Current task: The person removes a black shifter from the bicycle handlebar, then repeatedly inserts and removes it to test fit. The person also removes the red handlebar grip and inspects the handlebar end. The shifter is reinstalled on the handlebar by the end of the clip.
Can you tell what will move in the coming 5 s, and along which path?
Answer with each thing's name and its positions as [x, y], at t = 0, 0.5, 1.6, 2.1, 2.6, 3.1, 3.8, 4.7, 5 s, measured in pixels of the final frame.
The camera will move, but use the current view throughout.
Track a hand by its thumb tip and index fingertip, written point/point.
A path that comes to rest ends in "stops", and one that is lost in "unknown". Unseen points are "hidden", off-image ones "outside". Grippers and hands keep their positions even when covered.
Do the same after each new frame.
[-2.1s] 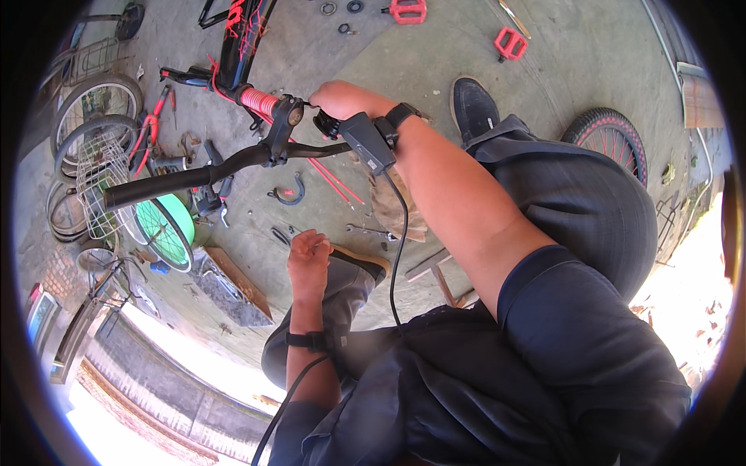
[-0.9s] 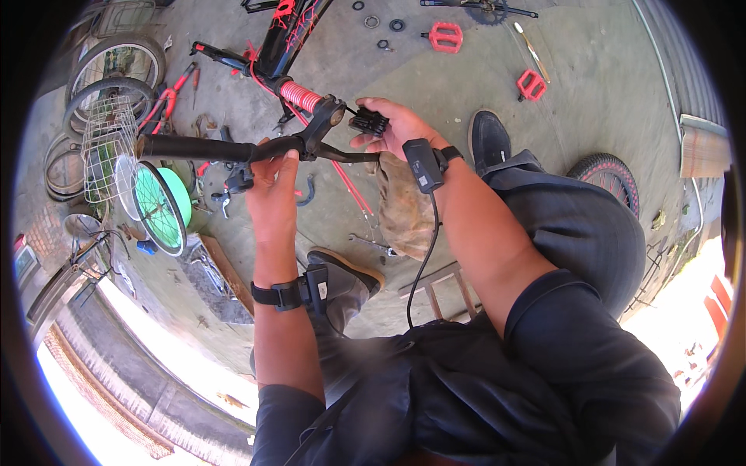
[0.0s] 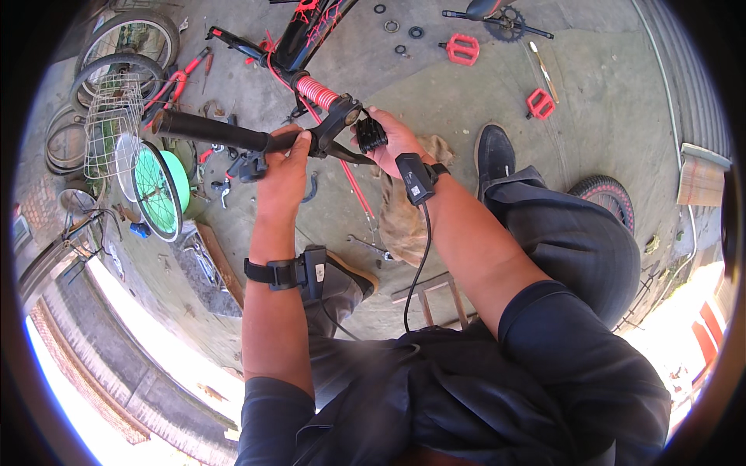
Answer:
black folding hex-key multi-tool: [369, 133] [372, 135] [369, 137] [369, 134] [388, 132] [376, 129] [374, 136] [368, 126] [369, 124]
right hand: [372, 107]/[361, 113] [378, 126]/[362, 126] [375, 134]/[361, 124] [367, 141]/[360, 114] [381, 133]/[377, 117] [368, 127]/[362, 114] [367, 136]/[360, 121] [369, 131]/[361, 110] [373, 128]/[364, 111]

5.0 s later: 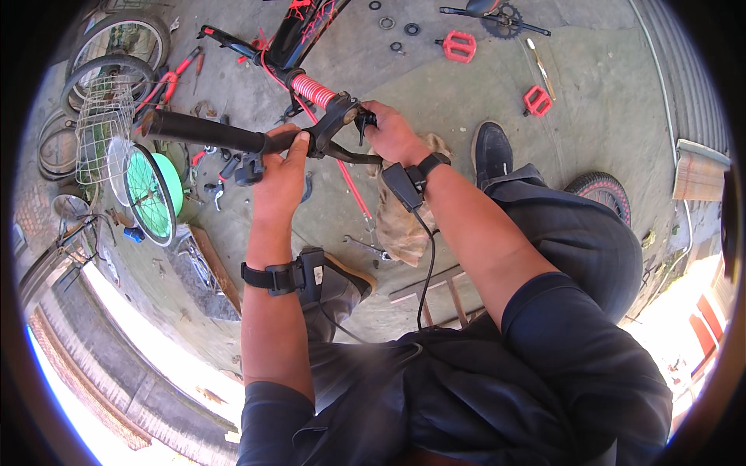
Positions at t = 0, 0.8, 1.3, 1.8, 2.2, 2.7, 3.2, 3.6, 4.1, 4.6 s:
right hand: [369, 127]/[360, 109] [373, 136]/[350, 118] [367, 137]/[354, 114] [362, 135]/[354, 118] [362, 133]/[353, 120] [357, 129]/[354, 118] [358, 119]/[362, 102] [357, 124]/[362, 112] [378, 133]/[361, 127] [379, 136]/[361, 113]

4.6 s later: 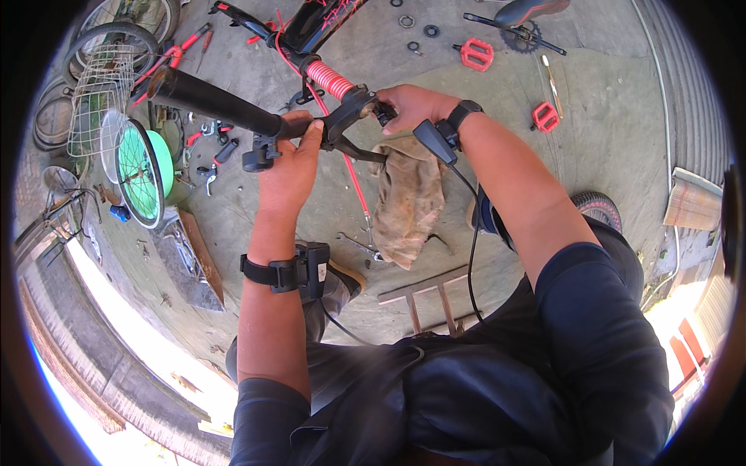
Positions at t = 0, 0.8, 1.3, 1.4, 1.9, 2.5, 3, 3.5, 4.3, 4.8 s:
black folding hex-key multi-tool: [385, 114] [386, 114] [386, 110] [386, 110] [385, 119] [388, 111] [390, 115] [394, 122] [386, 123] [388, 130]
left hand: [318, 126]/[307, 118] [318, 127]/[307, 120] [317, 126]/[305, 118] [317, 125]/[304, 118] [317, 126]/[304, 118] [399, 169]/[369, 148] [411, 131]/[383, 121] [412, 133]/[391, 112] [370, 133]/[387, 120] [379, 122]/[392, 122]
right hand: [387, 134]/[370, 109] [384, 132]/[377, 110] [380, 129]/[395, 106] [377, 125]/[397, 105] [373, 123]/[395, 111] [375, 122]/[385, 110] [377, 119]/[388, 115] [402, 131]/[383, 102] [372, 134]/[393, 112] [383, 123]/[384, 103]

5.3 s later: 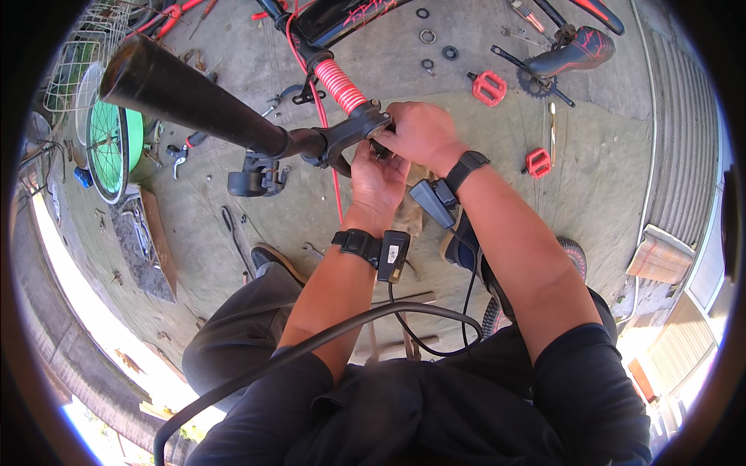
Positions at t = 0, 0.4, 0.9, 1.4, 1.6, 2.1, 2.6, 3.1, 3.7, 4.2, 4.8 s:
black folding hex-key multi-tool: [381, 148] [388, 143] [384, 154] [379, 147] [377, 143] [384, 150] [385, 147] [394, 189] [353, 297] [289, 327] [299, 332]
left hand: [367, 136]/[384, 132] [367, 139]/[382, 140] [365, 139]/[388, 136] [353, 145]/[379, 141] [353, 143]/[379, 142] [370, 134]/[389, 134] [363, 139]/[382, 136] [374, 176]/[395, 181] [376, 325]/[362, 262] [313, 341]/[259, 304] [307, 354]/[268, 352]
right hand: [381, 140]/[397, 124] [385, 149]/[391, 128] [372, 141]/[393, 134] [372, 143]/[378, 131] [388, 150]/[394, 119] [375, 134]/[387, 125] [382, 135]/[393, 129] [388, 164]/[413, 171] [392, 253]/[373, 252] [319, 315]/[294, 268] [286, 245]/[263, 264]

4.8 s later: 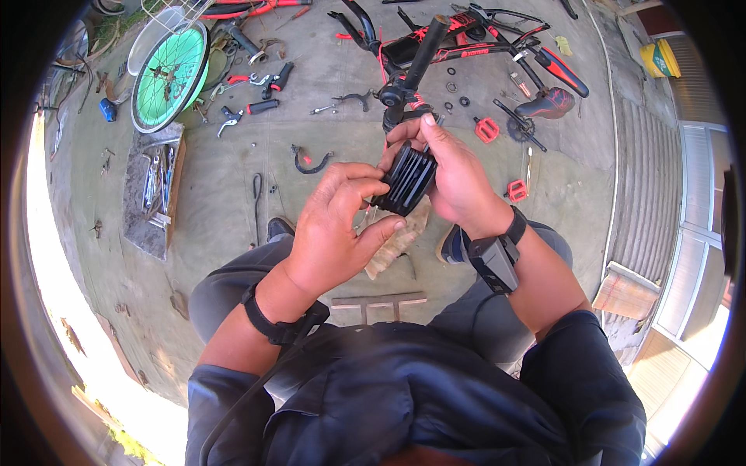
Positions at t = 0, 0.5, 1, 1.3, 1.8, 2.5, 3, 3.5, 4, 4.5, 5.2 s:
black folding hex-key multi-tool: [404, 181] [400, 194] [393, 234] [377, 210] [365, 193] [368, 188] [377, 190] [377, 192] [382, 188] [400, 193] [392, 174]
left hand: [390, 219]/[383, 185] [391, 222]/[393, 183] [370, 196]/[378, 183] [347, 169]/[350, 161] [344, 172]/[349, 166] [336, 169]/[344, 163] [329, 157]/[336, 146] [341, 155]/[345, 151] [351, 162]/[350, 149] [383, 206]/[398, 197] [345, 177]/[346, 154]
right hand: [429, 113]/[392, 136] [411, 119]/[381, 152] [371, 155]/[350, 194] [362, 174]/[353, 143] [353, 221]/[360, 163] [352, 211]/[365, 146] [364, 200]/[350, 145] [369, 175]/[349, 151] [372, 159]/[369, 175] [384, 146]/[367, 165] [384, 153]/[371, 148]

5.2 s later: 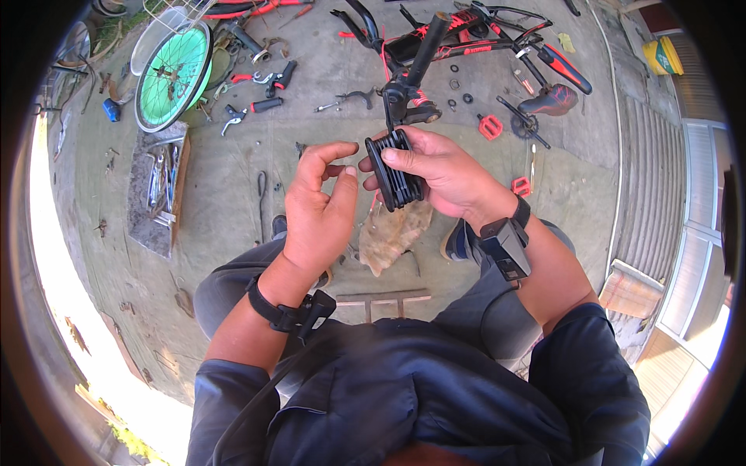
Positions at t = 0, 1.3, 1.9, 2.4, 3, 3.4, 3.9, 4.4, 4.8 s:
black folding hex-key multi-tool: [395, 170] [424, 168] [440, 164] [436, 159] [438, 160] [443, 158] [438, 162] [447, 145] [447, 158]
right hand: [387, 149]/[374, 144] [413, 141]/[405, 144] [437, 138]/[432, 152] [439, 134]/[430, 147] [443, 133]/[424, 145] [444, 131]/[430, 144] [437, 132]/[430, 141] [435, 138]/[447, 135] [442, 142]/[441, 152]

